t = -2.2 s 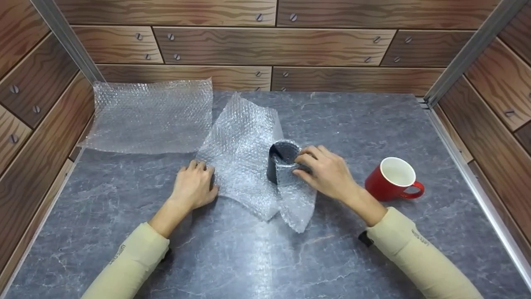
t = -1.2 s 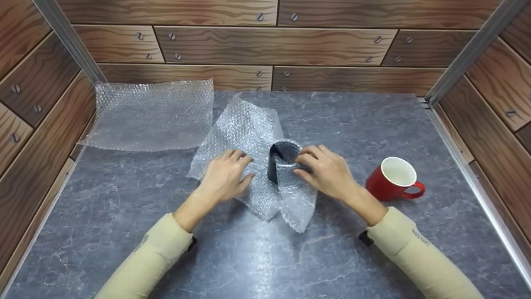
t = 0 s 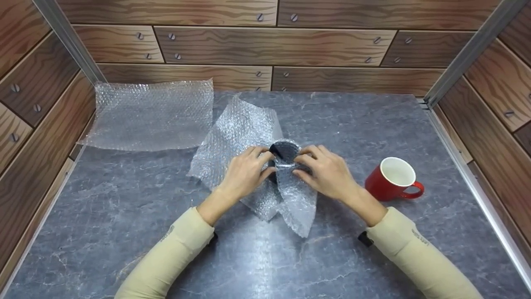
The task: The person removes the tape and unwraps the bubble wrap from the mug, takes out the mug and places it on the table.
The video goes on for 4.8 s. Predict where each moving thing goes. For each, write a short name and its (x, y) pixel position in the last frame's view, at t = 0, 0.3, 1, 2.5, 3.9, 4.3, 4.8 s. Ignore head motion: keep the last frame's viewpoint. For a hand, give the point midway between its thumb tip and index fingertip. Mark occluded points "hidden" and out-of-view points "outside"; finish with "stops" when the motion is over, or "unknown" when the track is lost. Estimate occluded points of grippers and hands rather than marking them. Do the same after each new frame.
creased bubble wrap sheet: (261, 161) (262, 161) (262, 162) (265, 163) (270, 167) stops
right hand: (300, 170) (299, 170) (286, 172) (296, 170) (314, 177) (322, 171) (333, 168)

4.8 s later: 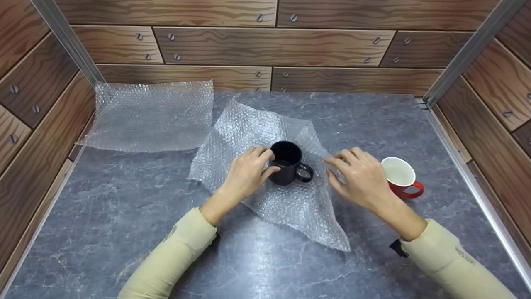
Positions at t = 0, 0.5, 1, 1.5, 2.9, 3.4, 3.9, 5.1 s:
left hand: (284, 167) (283, 167) (283, 168) (283, 168) (283, 167) (283, 166) (272, 186) (270, 200)
right hand: (333, 168) (342, 166) (352, 169) (349, 184) (333, 194) (327, 182) (310, 167) (310, 170)

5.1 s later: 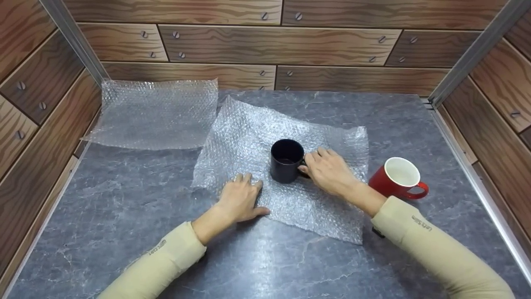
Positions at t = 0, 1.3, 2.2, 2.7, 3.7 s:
black mug: (287, 161) (312, 167) (328, 200) (324, 216) (323, 224)
creased bubble wrap sheet: (282, 167) (283, 146) stops
left hand: (273, 199) (282, 182) stops
right hand: (314, 170) (340, 176) (359, 215) (354, 230) (354, 239)

